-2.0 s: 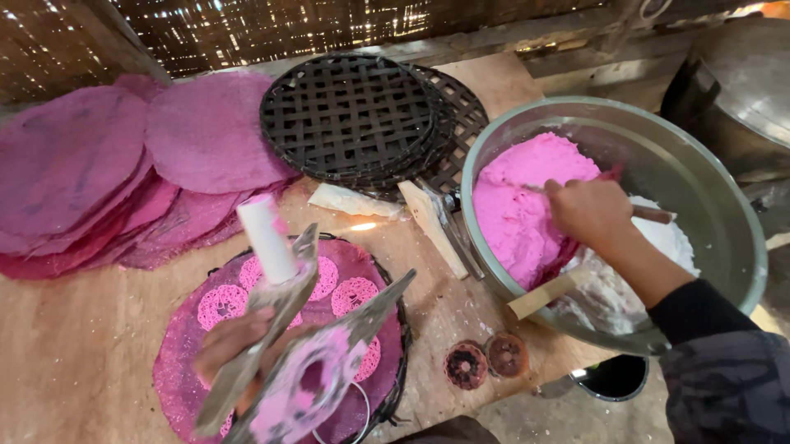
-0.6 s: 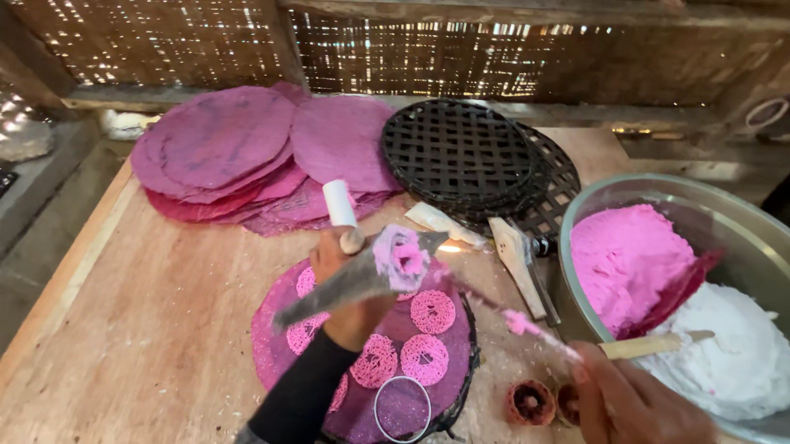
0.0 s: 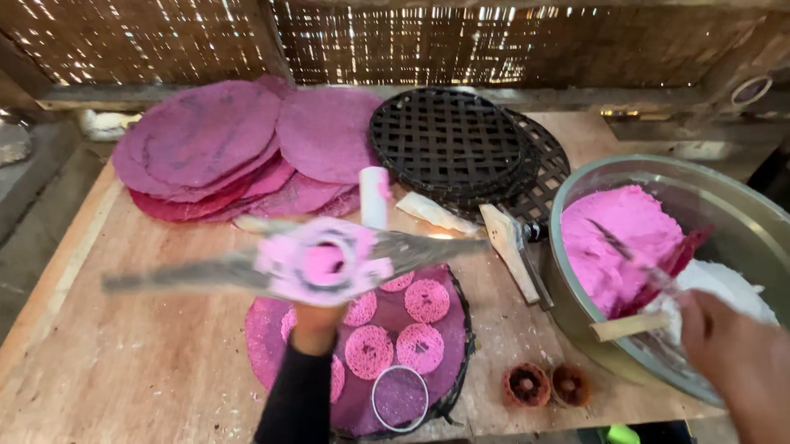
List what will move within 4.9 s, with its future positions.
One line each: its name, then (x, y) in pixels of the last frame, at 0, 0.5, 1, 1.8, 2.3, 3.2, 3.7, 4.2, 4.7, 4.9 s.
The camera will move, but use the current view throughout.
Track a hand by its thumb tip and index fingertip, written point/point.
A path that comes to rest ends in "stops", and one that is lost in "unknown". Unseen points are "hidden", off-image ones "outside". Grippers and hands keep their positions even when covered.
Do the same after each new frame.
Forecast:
grey wooden press handle with red barrel: (321, 263) (301, 288) (358, 313) (374, 343) (419, 293) (357, 338) (331, 375) (339, 390) (338, 377) (325, 383)
long pointed wooden handle with white plunger: (374, 220) (412, 346) (490, 293) (426, 327) (469, 286) (396, 308) (355, 341) (362, 360) (358, 350) (340, 355)
woven tray with pink mesh and dough rounds: (358, 343) (358, 343) (358, 343) (358, 343) (366, 332) (350, 311) stops
long brown spatula: (660, 279) (588, 278) stops
left hand: (343, 237)/(342, 238) (343, 325)/(345, 309) (381, 315)/(363, 295) (372, 358)/(356, 339) (371, 443)/(360, 421) (222, 297)/(220, 234) (186, 341)/(232, 327) (206, 350)/(232, 367) (228, 337)/(246, 358) (202, 341)/(221, 363)
right hand: (667, 309)/(670, 300) (495, 300)/(477, 295) (489, 299)/(469, 291) (464, 382)/(428, 370) (485, 340)/(457, 332) (448, 355)/(425, 348) (421, 337)/(424, 365) (414, 362)/(435, 347) (405, 354)/(428, 351) (385, 363)/(417, 369)

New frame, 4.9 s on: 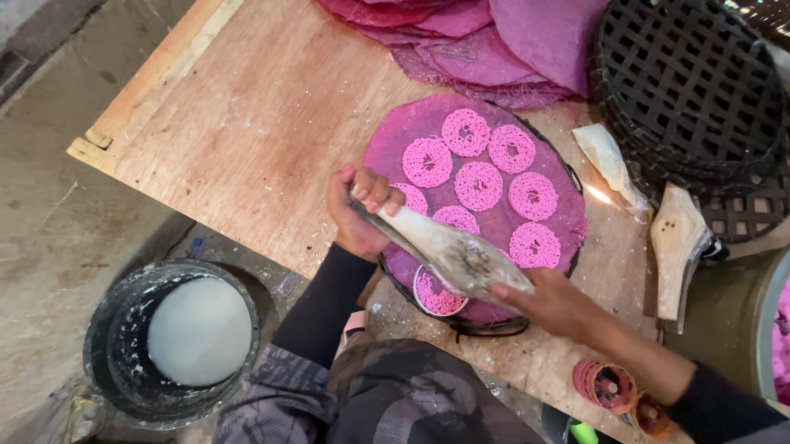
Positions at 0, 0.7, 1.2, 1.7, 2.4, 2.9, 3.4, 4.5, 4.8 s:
grey wooden press handle with red barrel: (442, 276) (482, 268) (331, 234) (269, 140) (287, 124) (300, 110) stops
long pointed wooden handle with white plunger: (469, 260) (523, 251) (337, 199) (265, 111) (289, 102) (301, 88) stops
dark wooden press handle with black barrel: (706, 249) (706, 249) (706, 249) (706, 249) (713, 259) (703, 303) (515, 281) (440, 269) (444, 265)
pale wooden handle with plunger: (678, 234) (678, 234) (678, 234) (678, 234) (686, 242) (672, 280) (566, 292) (483, 272) (492, 270)
white plastic ring: (441, 289) (441, 289) (444, 286) (564, 279) (598, 320) stops
left hand: (347, 166)/(354, 197) (387, 216)/(447, 184) (384, 220)/(369, 198) (311, 145)/(308, 137) (318, 137)/(271, 131) (468, 218)/(453, 163) (426, 122)/(502, 137) (365, 179)/(375, 213) (328, 157)/(396, 169)
right hand: (497, 290)/(515, 310) (543, 295)/(543, 303) (437, 315)/(466, 260) (542, 304)/(591, 270) (654, 275)/(710, 273) (653, 336)/(691, 325) (577, 339)/(557, 345) (502, 297)/(513, 301) (511, 303)/(514, 312)

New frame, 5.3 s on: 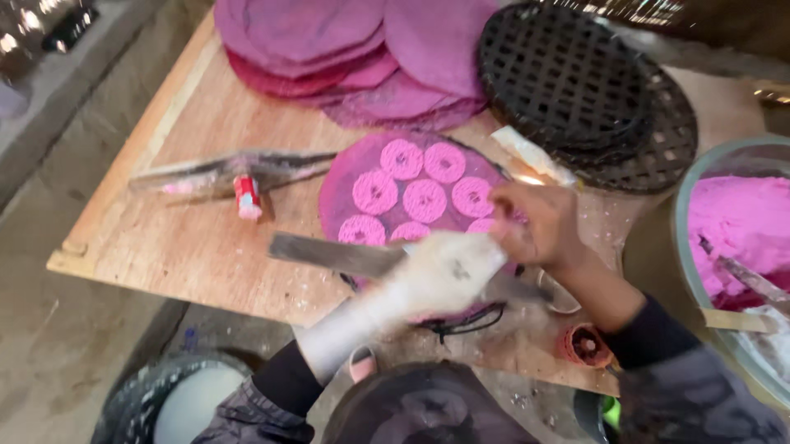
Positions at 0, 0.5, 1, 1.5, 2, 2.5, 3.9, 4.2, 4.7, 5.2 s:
dark wooden press handle with black barrel: (413, 269) (471, 307) (500, 303) (563, 306) (584, 313) (612, 280) (589, 314) (550, 317) (639, 316) (719, 320)
pale wooden handle with plunger: (454, 269) (580, 311) (740, 359) outside (648, 220) (581, 198) (587, 214) (533, 222) (622, 215) (693, 223)
long brown spatula: (753, 281) (753, 281) (753, 281) (753, 281) (753, 281) (753, 281) outside outside outside outside
flat bamboo spatula: (743, 321) (743, 321) (743, 321) (743, 321) (743, 321) (743, 321) (743, 321) (743, 321) outside outside
left hand: (456, 293)/(456, 257) (450, 308)/(451, 293) (487, 331)/(494, 301) (555, 317)/(550, 286) (586, 276)/(581, 242) (572, 231)/(574, 214) (525, 259)/(524, 237) (489, 265)/(494, 245) (565, 262)/(563, 244) (624, 269)/(634, 246)
right hand: (487, 224)/(488, 196) (535, 269)/(560, 220) (628, 343)/(657, 327) outside (668, 237)/(670, 221) (605, 313)/(617, 297) outside outside outside outside

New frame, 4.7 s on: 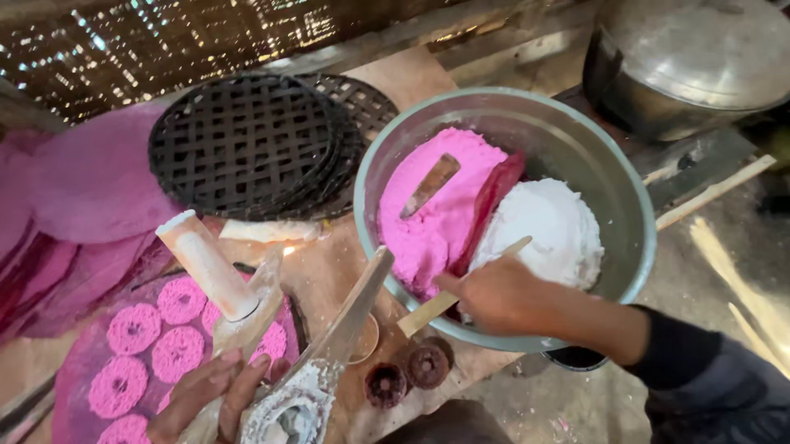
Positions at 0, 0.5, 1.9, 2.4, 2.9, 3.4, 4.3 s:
dark wooden press handle with black barrel: (294, 417) (308, 407) (308, 412) (322, 378) (269, 345) (274, 321) (131, 402)
pale wooden handle with plunger: (247, 318) (269, 310) (274, 316) (239, 329) (192, 310) (204, 301) outside
flat bamboo spatula: (463, 289) (601, 261) (599, 297) (478, 363) (353, 420) (358, 406) (569, 352)
left hand: (229, 395)/(232, 369) (258, 380)/(255, 353) (316, 360)/(293, 346) (301, 354)/(295, 340) (246, 317)/(222, 311) (232, 303)/(208, 304) (176, 341)/(163, 336)
right hand: (456, 307)/(445, 290) (606, 268)/(627, 265) (588, 298)/(583, 289) (463, 369)/(459, 334) (433, 418)/(418, 372) (400, 401)/(405, 375) (350, 401)/(316, 411)

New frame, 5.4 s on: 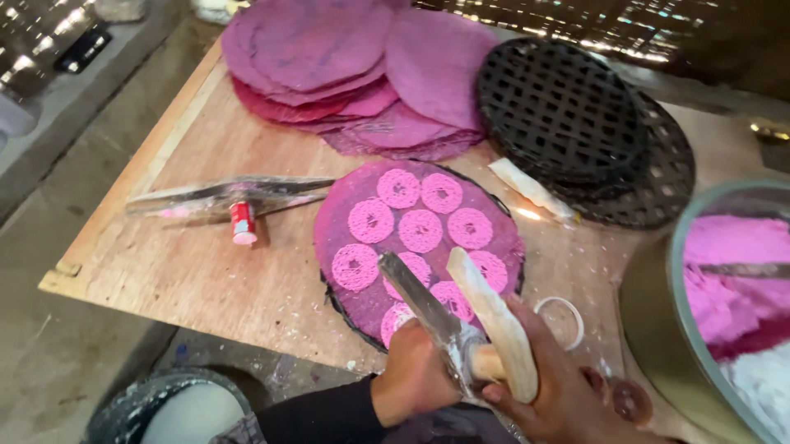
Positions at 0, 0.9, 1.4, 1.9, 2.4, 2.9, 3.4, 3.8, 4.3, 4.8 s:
dark wooden press handle with black barrel: (464, 358) (338, 244) (333, 249) (374, 247) (402, 263) (439, 275) (462, 298) (482, 298) (564, 306) (585, 305)
pale wooden handle with plunger: (509, 352) (376, 229) (365, 233) (412, 233) (434, 253) (479, 265) (494, 291) (529, 302) (612, 319) (632, 312)
woven tray with pink mesh and dough rounds: (420, 257) (420, 257) (420, 257) (420, 257) (420, 257) (420, 257) (420, 257) (420, 257) (425, 265) (428, 271)
left hand: (480, 374)/(470, 344) (227, 179)/(257, 192) (219, 196)/(244, 208) (262, 173)/(289, 189) (310, 187)/(329, 200) (339, 179)/(368, 199) (383, 204)/(398, 220) (374, 188)/(408, 192) (498, 367)/(495, 349) (455, 412)/(469, 398)
right hand: (486, 392)/(513, 295) (413, 238)/(425, 274) (396, 237)/(413, 268) (452, 242)/(459, 273) (461, 262)/(474, 298) (518, 279)/(520, 307) (518, 303)/(520, 335) (542, 348)/(541, 320) (605, 381)/(590, 352) (630, 379)/(604, 352)

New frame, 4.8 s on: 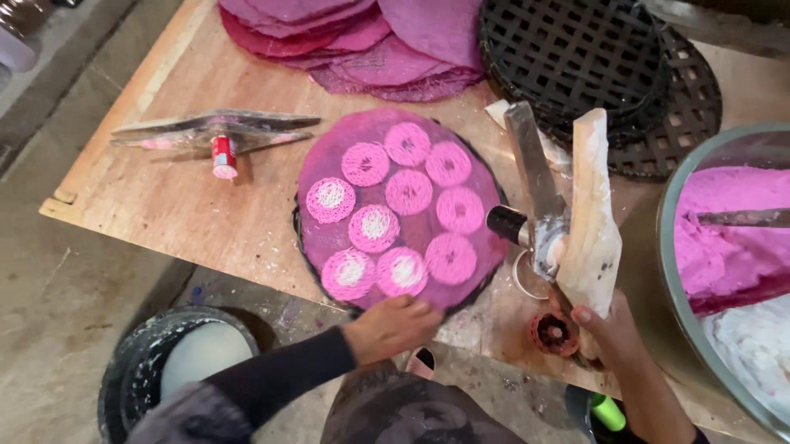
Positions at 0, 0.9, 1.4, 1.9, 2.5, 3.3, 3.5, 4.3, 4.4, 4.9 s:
dark wooden press handle with black barrel: (547, 241) (365, 247) (321, 250) (316, 242) (376, 234) (363, 181) (360, 182) (315, 163) (312, 166) (376, 241)
pale wooden handle with plunger: (592, 247) (405, 232) (352, 235) (349, 226) (408, 223) (398, 171) (391, 169) (353, 143) (351, 147) (374, 246)
woven tray with pink mesh and dough rounds: (402, 213) (352, 202) stops
left hand: (412, 341)/(428, 329) (122, 150)/(205, 136) (214, 183)/(236, 209) (189, 170)/(215, 197) (285, 159)/(298, 185) (267, 108)/(286, 129) (273, 112)/(290, 131) (361, 188)/(343, 122) (363, 197)/(352, 139) (354, 230)/(358, 213)
right hand: (580, 310)/(564, 288) (419, 259)/(427, 257) (387, 252)/(413, 267) (394, 241)/(417, 247) (439, 229)/(463, 258) (426, 178)/(451, 204) (418, 177)/(450, 207) (387, 157)/(402, 171) (379, 158)/(400, 174) (352, 103)/(366, 69)

